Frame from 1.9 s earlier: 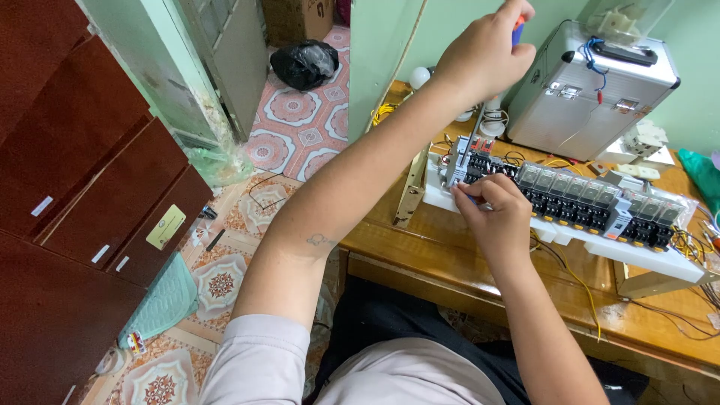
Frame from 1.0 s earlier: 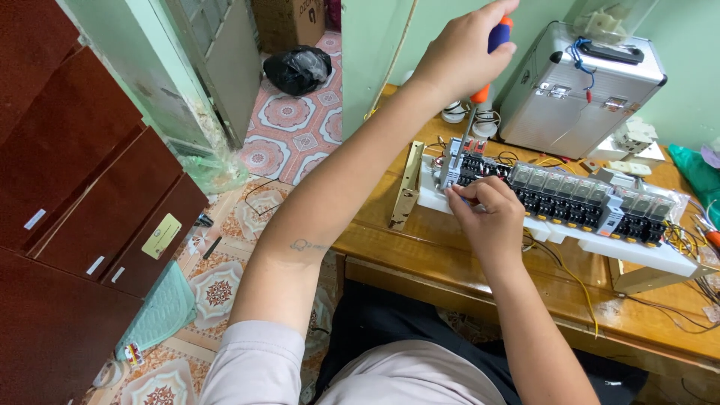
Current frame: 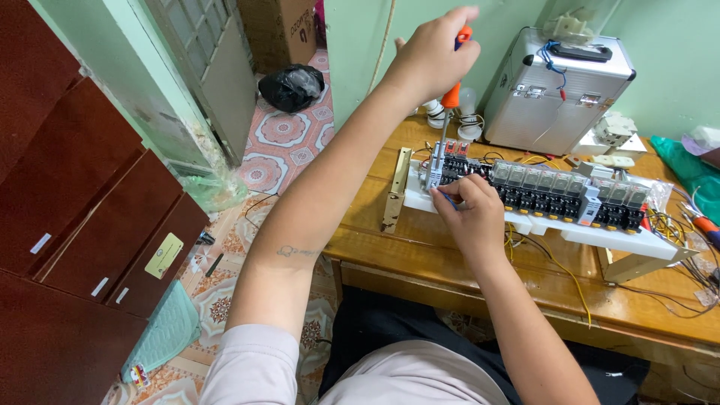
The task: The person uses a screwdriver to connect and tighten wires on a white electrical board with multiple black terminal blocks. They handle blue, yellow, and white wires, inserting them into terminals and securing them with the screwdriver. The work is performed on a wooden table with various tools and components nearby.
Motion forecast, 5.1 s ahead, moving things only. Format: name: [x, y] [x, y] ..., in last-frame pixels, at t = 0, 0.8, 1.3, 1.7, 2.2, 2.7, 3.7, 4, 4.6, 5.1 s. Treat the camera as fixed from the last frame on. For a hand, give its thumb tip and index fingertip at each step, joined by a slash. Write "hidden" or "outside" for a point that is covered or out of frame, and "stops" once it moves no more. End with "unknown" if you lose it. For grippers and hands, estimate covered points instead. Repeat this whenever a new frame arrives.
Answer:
orange and blue screwdriver: [451, 99] [435, 80] [426, 207] [421, 274] [445, 241] [427, 205] [429, 198] [399, 110] [476, 65] [514, 81]
short blue wire: [450, 200] [453, 207] [444, 215] [438, 234] [427, 217] [452, 192] [460, 213] [455, 210] stops
left hand: [468, 42]/[475, 15] [448, 62]/[478, 21] [431, 242]/[437, 228] [446, 271]/[454, 257] [449, 245]/[448, 238] [446, 199]/[446, 192] [434, 213]/[449, 176] [391, 128]/[394, 82] [481, 87]/[487, 37] [528, 96]/[544, 56]
right hand: [435, 192]/[443, 198] [439, 198]/[441, 196] [448, 227]/[454, 229] [450, 285]/[445, 277] [469, 234]/[464, 229] [462, 185]/[462, 180] [478, 203]/[481, 196] [471, 191]/[477, 190] [470, 183]/[473, 185] [474, 186]/[476, 197]

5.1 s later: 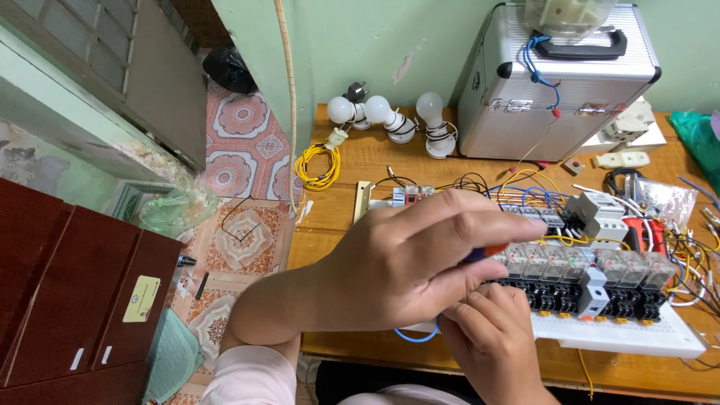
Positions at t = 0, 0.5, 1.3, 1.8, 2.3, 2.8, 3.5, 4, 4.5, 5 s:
orange and blue screwdriver: [477, 254] [452, 238] [453, 203] [443, 190] [443, 197] [440, 200] [447, 203] [449, 206] [454, 205] [457, 202]
left hand: [502, 269]/[527, 229] [484, 263]/[494, 210] [467, 194]/[497, 141] [474, 163]/[473, 98] [471, 167]/[473, 104] [467, 168]/[469, 105] [502, 192]/[475, 150] [503, 188]/[488, 148] [510, 198]/[498, 137] [488, 191]/[503, 119]
right hand: [445, 302]/[448, 319] [441, 300]/[438, 294] [439, 297]/[437, 294] [438, 301]/[439, 295] [441, 300]/[441, 295] [442, 301]/[443, 297] [445, 300]/[444, 296] [440, 299]/[439, 297] [439, 299]/[442, 300] [438, 298]/[437, 291]

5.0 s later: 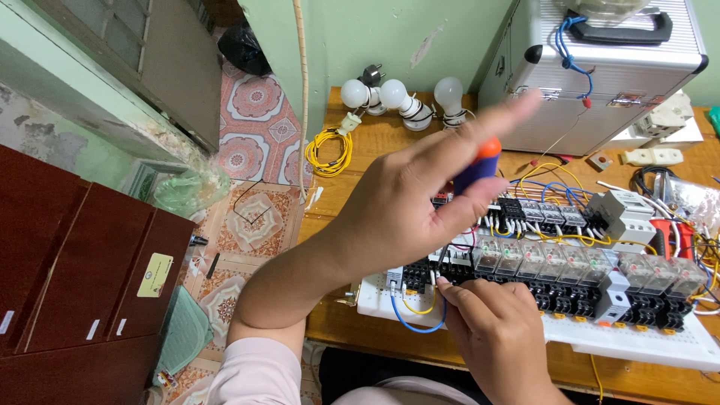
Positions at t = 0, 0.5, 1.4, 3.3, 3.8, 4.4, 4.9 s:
orange and blue screwdriver: [467, 197] [458, 192] [473, 188] hidden hidden [277, 248] [318, 250]
left hand: [501, 187]/[523, 107] [471, 150]/[499, 101] [503, 167]/[520, 104] unknown
right hand: [442, 294]/[442, 287] [440, 289]/[442, 293] [441, 291]/[440, 286] outside outside outside outside

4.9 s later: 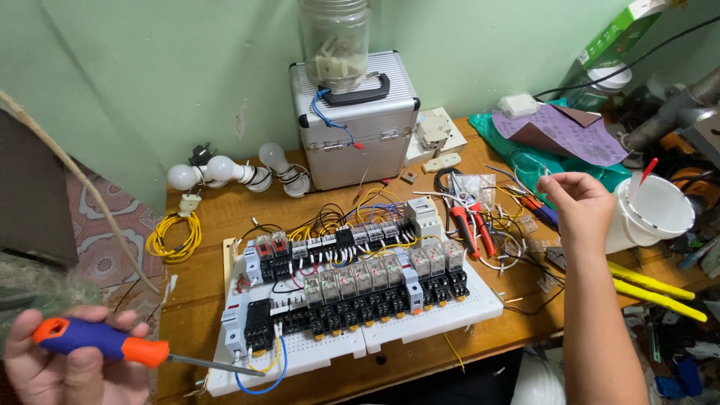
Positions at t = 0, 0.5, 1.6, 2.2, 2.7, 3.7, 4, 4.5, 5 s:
orange and blue screwdriver: [141, 351] [125, 369] [139, 313] [115, 326] [114, 347] [115, 365] [114, 364] [131, 362] [136, 358]
yellow wire with white ferrules: [544, 180] [527, 154] [320, 322] [304, 330] [302, 335] [291, 371] [294, 375] [284, 376] [276, 379]
left hand: [86, 348]/[35, 316] [68, 374]/[1, 348] [147, 309]/[101, 263] [151, 337]/[108, 288] [158, 359]/[102, 319] [159, 374]/[100, 340] [159, 374]/[99, 339] [176, 371]/[115, 337] [181, 368]/[120, 334]
right hand: [543, 177]/[548, 179] [547, 137]/[553, 129] [284, 369]/[277, 362] [268, 376]/[259, 368] [259, 371]/[258, 366] [254, 380]/[254, 379] [253, 378]/[255, 383] [247, 386]/[250, 382] [239, 385]/[246, 386]

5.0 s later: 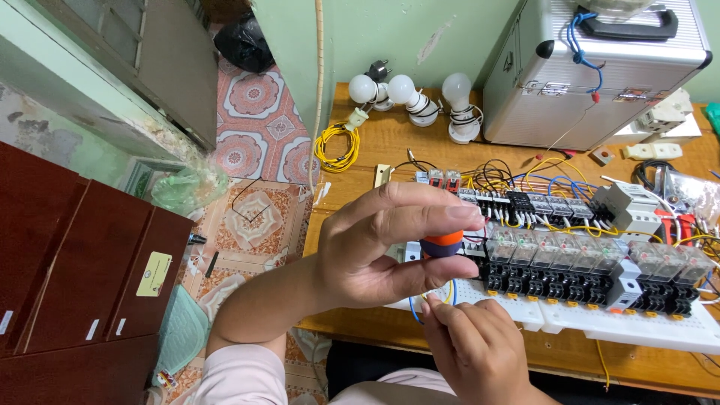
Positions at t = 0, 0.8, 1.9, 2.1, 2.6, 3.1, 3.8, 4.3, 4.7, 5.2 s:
orange and blue screwdriver: [440, 246] [441, 237] [462, 199] [455, 195] [457, 205] [461, 209] [464, 205] [473, 202] [358, 272] [444, 352]
yellow wire with white ferrules: [467, 317] [466, 316] [470, 318] [470, 317] [468, 320] [471, 321] [471, 321] [473, 321] [476, 339] [485, 337]
left hand: [467, 273]/[456, 215] [467, 264]/[461, 203] [489, 188]/[503, 127] [469, 179]/[494, 114] [479, 210]/[490, 117] [486, 199]/[498, 128] [497, 218]/[503, 129] [493, 202]/[503, 110] [385, 311]/[363, 291] [490, 348]/[515, 345]
right hand: [424, 307]/[433, 311] [433, 302]/[440, 305] [432, 303]/[440, 305] [431, 303]/[440, 304] [433, 303]/[440, 304] [432, 306]/[440, 303] [433, 305]/[441, 305] [435, 312]/[441, 299] [507, 353]/[514, 349] [509, 329]/[500, 310]

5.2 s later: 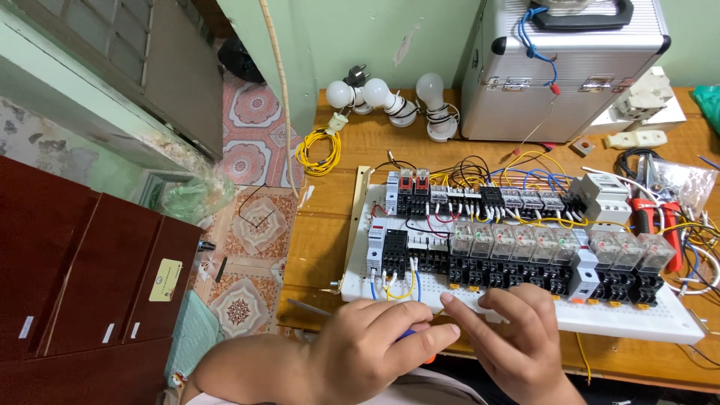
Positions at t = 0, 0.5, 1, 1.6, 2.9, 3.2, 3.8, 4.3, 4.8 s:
orange and blue screwdriver: [388, 337] [389, 333] [330, 286] [322, 266] [346, 215] [360, 231] [362, 236] [366, 227] [365, 229]
yellow wire with white ferrules: [433, 324] [419, 318] [420, 323] [467, 331] [424, 330] [426, 340] [416, 337] [419, 338] [411, 340]
left hand: [432, 334]/[454, 330] [437, 354]/[460, 338] [342, 313]/[348, 250] [327, 291]/[333, 229] [370, 228]/[361, 175] [387, 242]/[385, 195] [401, 248]/[387, 197] [404, 241]/[397, 185] [404, 244]/[396, 186]
right hand: [462, 316]/[451, 298] [452, 337]/[439, 300] [443, 311]/[445, 300] [446, 304]/[450, 301] [401, 306]/[404, 303] [402, 313]/[410, 313] [400, 323]/[396, 311] stops

